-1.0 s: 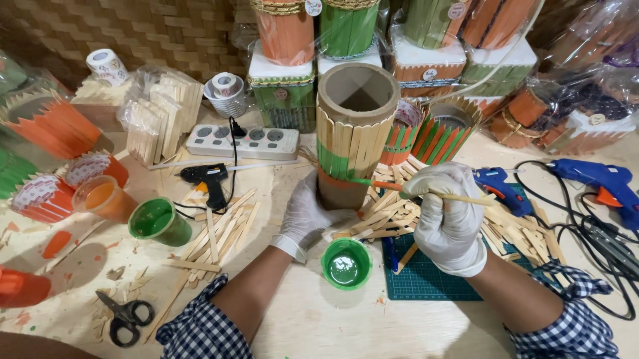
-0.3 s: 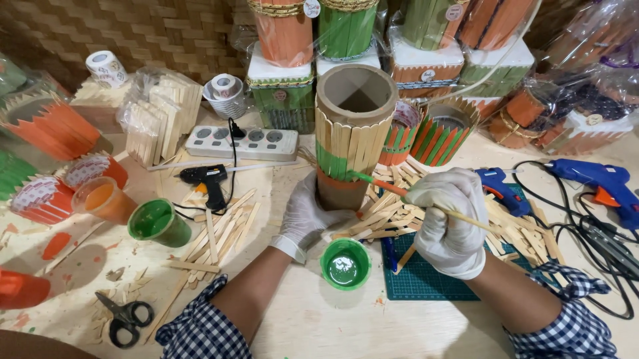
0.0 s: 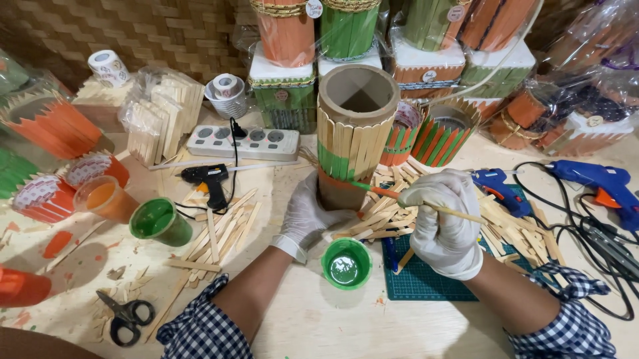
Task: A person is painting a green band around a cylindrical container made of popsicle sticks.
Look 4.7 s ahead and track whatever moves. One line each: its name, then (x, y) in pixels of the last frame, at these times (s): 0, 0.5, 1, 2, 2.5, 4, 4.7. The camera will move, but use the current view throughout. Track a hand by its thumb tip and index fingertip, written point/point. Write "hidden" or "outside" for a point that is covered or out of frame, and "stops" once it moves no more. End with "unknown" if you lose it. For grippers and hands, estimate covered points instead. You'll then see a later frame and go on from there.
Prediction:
paintbrush with orange and wooden handle: (416, 201) (416, 207) (415, 213) (411, 226) (403, 233) (398, 241) (391, 238)
right hand: (425, 207)/(412, 199) (434, 219)/(416, 206) (424, 228)/(409, 211) (418, 249)/(404, 227) (409, 255)/(398, 239) (403, 253)/(395, 247) (396, 258)/(390, 238)

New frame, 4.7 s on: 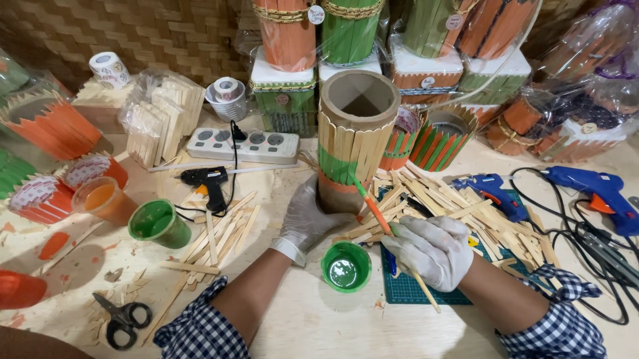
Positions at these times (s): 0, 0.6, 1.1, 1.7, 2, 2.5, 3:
paintbrush with orange and wooden handle: (393, 240) (392, 240) (395, 240) (394, 242) (405, 241) (429, 235) (362, 232)
right hand: (398, 260)/(392, 240) (396, 262)/(388, 247) (398, 253)/(388, 242) (397, 261)/(386, 244) (412, 265)/(402, 247) (438, 244)/(419, 233) (361, 230)/(353, 228)

